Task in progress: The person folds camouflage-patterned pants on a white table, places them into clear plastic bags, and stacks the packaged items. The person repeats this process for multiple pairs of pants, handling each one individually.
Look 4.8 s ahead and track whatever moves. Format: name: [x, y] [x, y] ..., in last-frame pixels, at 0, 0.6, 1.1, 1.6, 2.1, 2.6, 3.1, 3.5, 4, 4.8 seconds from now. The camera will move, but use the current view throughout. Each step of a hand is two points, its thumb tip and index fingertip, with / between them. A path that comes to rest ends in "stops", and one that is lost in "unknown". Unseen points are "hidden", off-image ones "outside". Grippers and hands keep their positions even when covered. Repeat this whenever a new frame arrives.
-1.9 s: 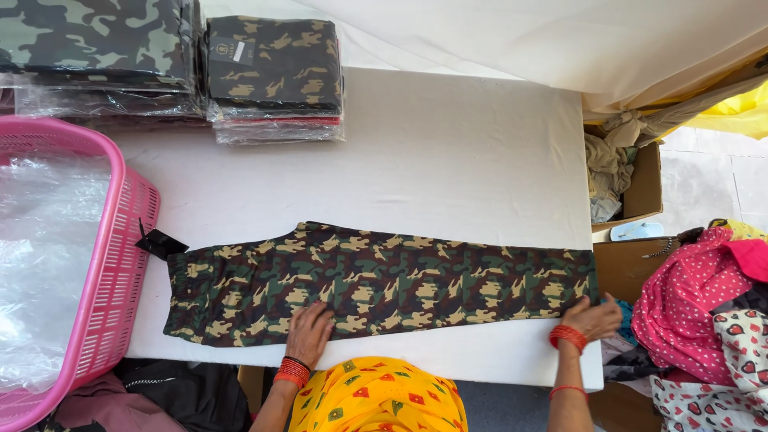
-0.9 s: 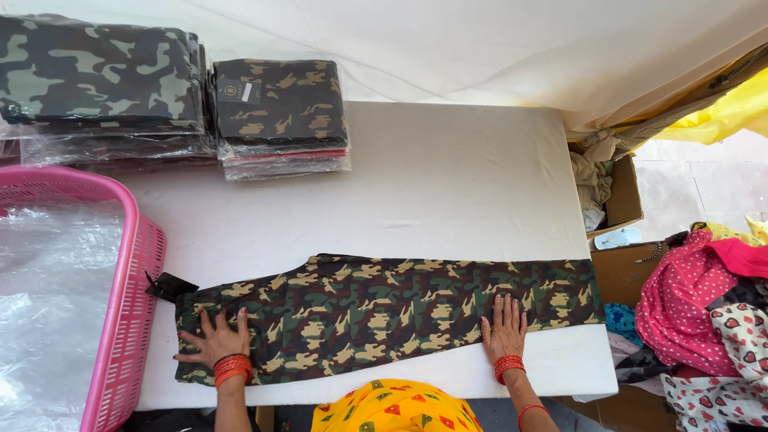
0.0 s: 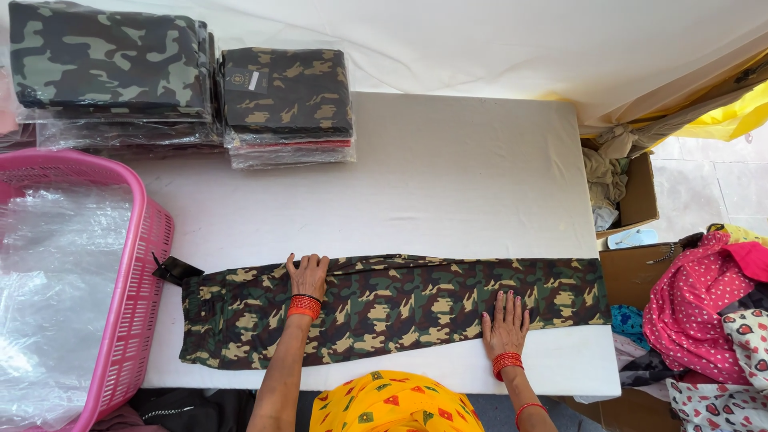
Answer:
camouflage pants: [390, 305] [385, 306] [385, 306] [397, 308] [394, 309] [365, 320] [318, 320] [337, 327] [406, 327] [404, 308]
left hand: [314, 272]/[323, 262] [353, 270]/[347, 247] [360, 280]/[349, 249] [388, 289]/[371, 257] [398, 284]/[378, 261] [373, 291]/[390, 291] [357, 295]/[356, 293] [490, 303]/[482, 296] [625, 337]/[629, 303] [364, 309]/[354, 287]
right hand: [483, 314]/[500, 290] [483, 312]/[500, 289] [507, 308]/[522, 285] [594, 297]/[612, 300] [589, 299]/[607, 301] [475, 288]/[481, 284] [354, 390]/[349, 372] [403, 333]/[413, 312] [459, 321]/[478, 292] [488, 336]/[494, 323]

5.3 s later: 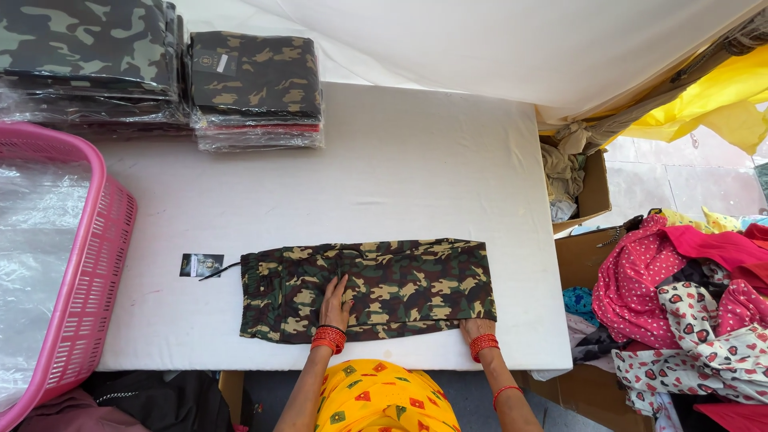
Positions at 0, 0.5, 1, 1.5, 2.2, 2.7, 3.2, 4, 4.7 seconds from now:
camouflage pants: [370, 289] [372, 288] [372, 288] [382, 284] [400, 284] [353, 291] [340, 289] [339, 292] [383, 262]
left hand: [349, 303]/[346, 273] [385, 283]/[379, 257] [398, 276]/[386, 249] [421, 270]/[400, 246] [418, 264]/[409, 247] [373, 317]/[393, 314] [363, 359]/[368, 370] [291, 291]/[260, 275] [366, 317]/[357, 322]
right hand: [461, 315]/[469, 292] [432, 310]/[438, 286] [472, 253]/[490, 232] [484, 269]/[504, 268] [508, 253]/[500, 245] [319, 268]/[325, 251] [299, 289]/[296, 274] [390, 306]/[406, 285] [407, 222]/[409, 208]

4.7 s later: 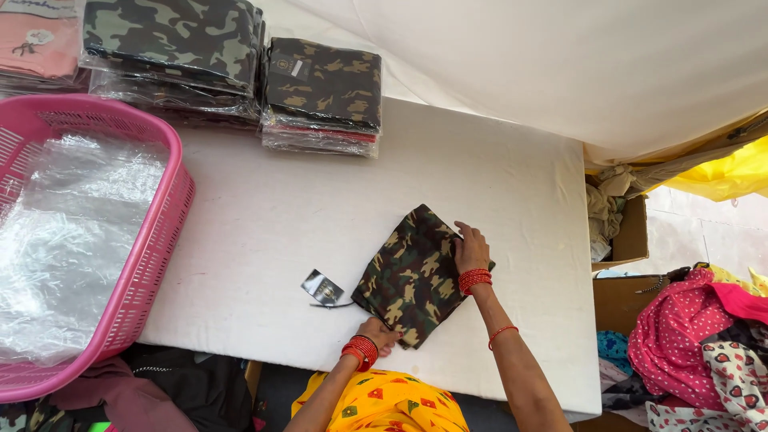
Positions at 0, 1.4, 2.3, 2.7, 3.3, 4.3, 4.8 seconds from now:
camouflage pants: [420, 276] [425, 268] [420, 272] [416, 272] [395, 242] [392, 264] [392, 264]
left hand: [397, 329]/[387, 332] [368, 313]/[370, 312] [384, 285]/[363, 257] [382, 290]/[362, 281] [383, 265]/[361, 265] [185, 229]/[184, 219] [156, 218]/[144, 196]
right hand: [452, 239]/[455, 226] [396, 334]/[397, 306] [431, 304]/[456, 304] [426, 286]/[451, 282] [426, 242]/[443, 224] [453, 297]/[467, 286] [426, 327]/[443, 314]

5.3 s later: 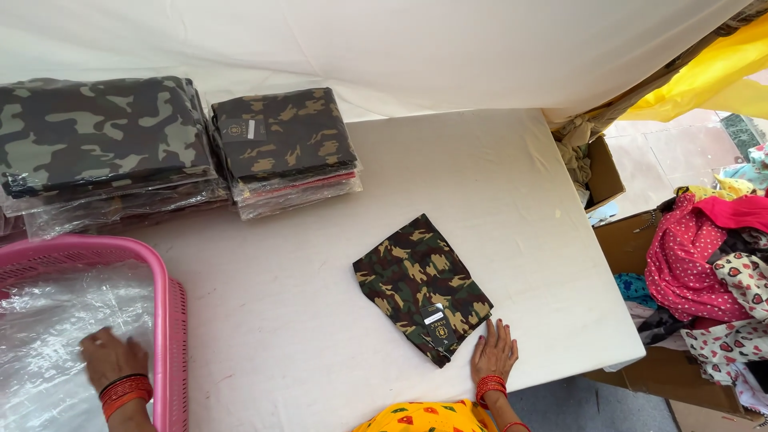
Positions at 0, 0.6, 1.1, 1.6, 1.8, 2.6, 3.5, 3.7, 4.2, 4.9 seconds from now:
clear plastic bag: hidden [81, 344] [77, 352] [70, 378] [107, 349] [319, 317] [321, 349] [321, 349] [321, 349] [294, 341]
left hand: [134, 339]/[113, 344] [150, 346]/[115, 348] [134, 323]/[118, 330] [100, 332]/[97, 337] [211, 300]/[208, 291] [366, 372]/[378, 346] [445, 340]/[416, 338] [450, 331]/[430, 331] [449, 337]/[442, 326] [373, 341]/[359, 328]
right hand: [482, 337]/[491, 319] [481, 338]/[491, 320] [482, 339]/[492, 321] [483, 341]/[492, 322] [488, 339]/[497, 319] [507, 326]/[512, 311] [477, 296]/[490, 287] [475, 300]/[478, 279] [448, 316]/[460, 299] [449, 329]/[454, 296]

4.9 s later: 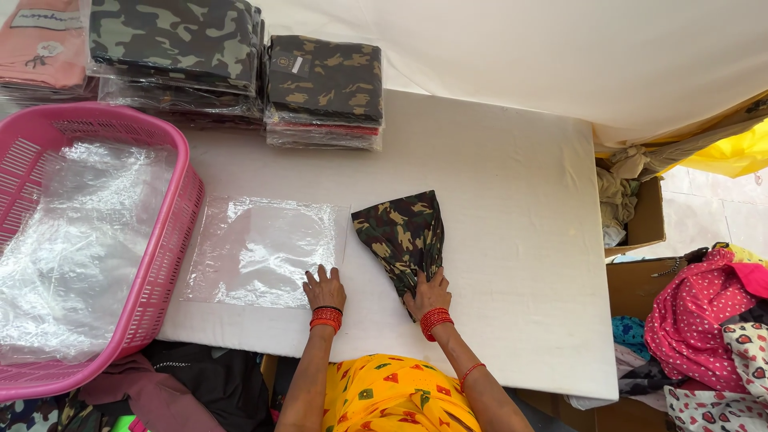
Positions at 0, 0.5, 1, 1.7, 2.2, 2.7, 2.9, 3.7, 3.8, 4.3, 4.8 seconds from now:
camouflage pants: [403, 245] [403, 244] [404, 245] [424, 249] [428, 269] [387, 288] [385, 287] [403, 299] [405, 295] [399, 291] [380, 294]
clear plastic bag: [266, 253] [269, 254] [268, 256] [283, 271] [303, 260] [299, 257] [292, 250] [313, 230] [309, 238] stops
left hand: [337, 283]/[329, 268] [348, 279]/[329, 268] [333, 275]/[320, 272] [338, 301]/[344, 284] [353, 300]/[360, 281] [359, 305]/[340, 291] [347, 289]/[342, 266] [348, 294]/[375, 271] [348, 297]/[373, 273] [353, 317]/[365, 266] [357, 295]/[368, 260]
right hand: [406, 297]/[423, 270] [406, 297]/[423, 269] [407, 299]/[424, 271] [448, 284]/[451, 264] [456, 293]/[445, 265] [431, 325]/[417, 306] [433, 327]/[416, 308] [451, 324]/[437, 303] [450, 322]/[441, 302] [428, 314]/[425, 306] [418, 333]/[400, 315]

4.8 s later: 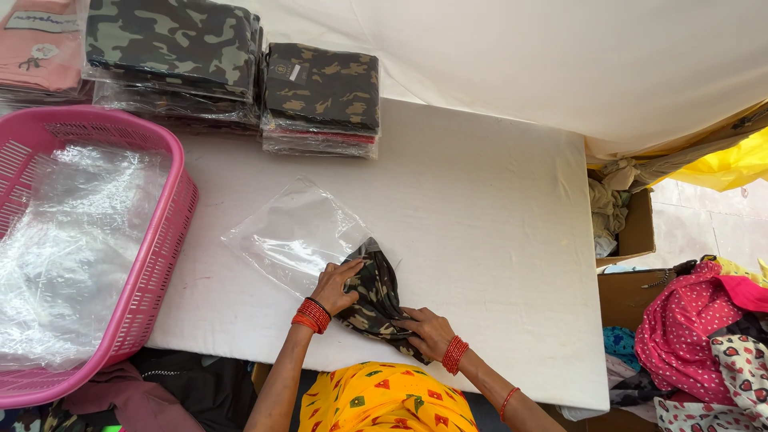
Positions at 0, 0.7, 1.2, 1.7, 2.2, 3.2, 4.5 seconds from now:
camouflage pants: [374, 300] [355, 268] [386, 276] [379, 277] [381, 276] [372, 264] [368, 266]
clear plastic bag: [306, 244] [328, 242] [385, 272] [374, 273] stops
left hand: [352, 301]/[363, 266] [364, 296]/[383, 271] [415, 332]/[433, 301] [406, 334]/[425, 301] [410, 334]/[424, 303] [412, 335]/[422, 305] [413, 335]/[422, 310]
right hand: [412, 339]/[395, 322] [394, 311]/[382, 291] [418, 325]/[416, 307] [418, 314]/[421, 288] [425, 326]/[441, 315] [437, 295]/[424, 289] [353, 311]/[342, 291]

